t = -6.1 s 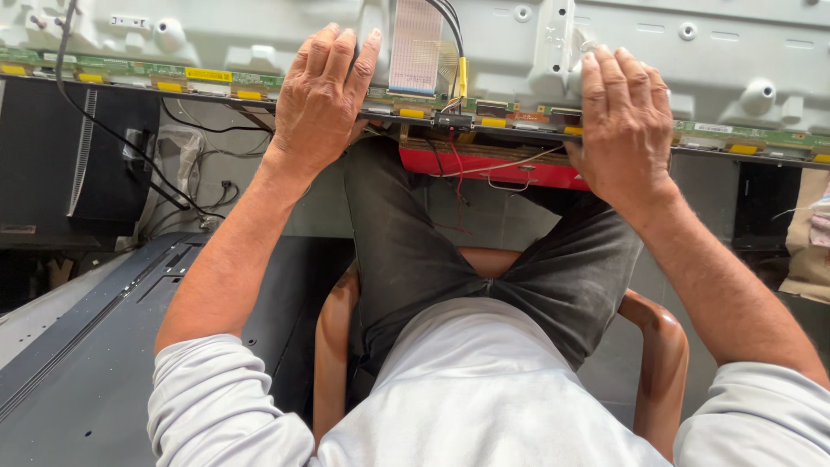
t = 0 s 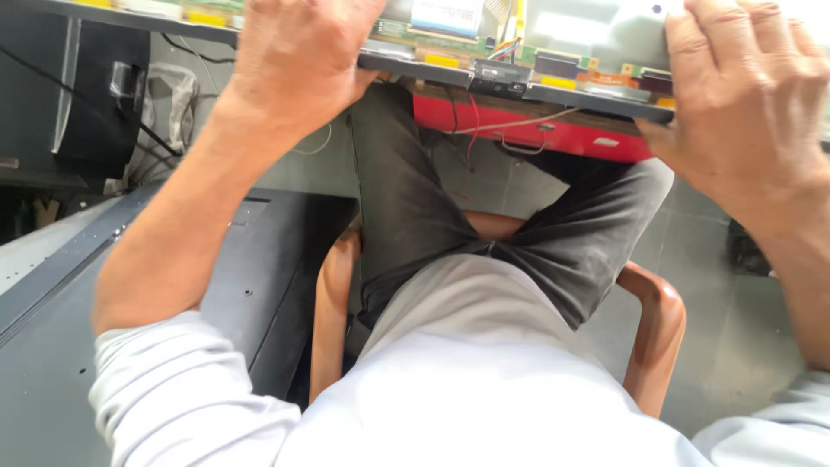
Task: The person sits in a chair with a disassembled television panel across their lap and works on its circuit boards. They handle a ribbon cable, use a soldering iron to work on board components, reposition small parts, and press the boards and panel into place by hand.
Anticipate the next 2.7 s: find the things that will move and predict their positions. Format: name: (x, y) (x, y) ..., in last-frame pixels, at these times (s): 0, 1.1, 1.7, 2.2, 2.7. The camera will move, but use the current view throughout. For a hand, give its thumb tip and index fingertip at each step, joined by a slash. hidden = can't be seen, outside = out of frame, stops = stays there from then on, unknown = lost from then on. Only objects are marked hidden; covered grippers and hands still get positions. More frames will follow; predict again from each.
disassembled television panel: (532, 32) outside outside outside outside
left hand: (374, 62)/outside (418, 28)/outside (479, 29)/outside (486, 28)/outside (495, 19)/outside
right hand: (662, 115)/(690, 35) (618, 60)/outside (584, 49)/outside (586, 52)/outside (592, 49)/outside

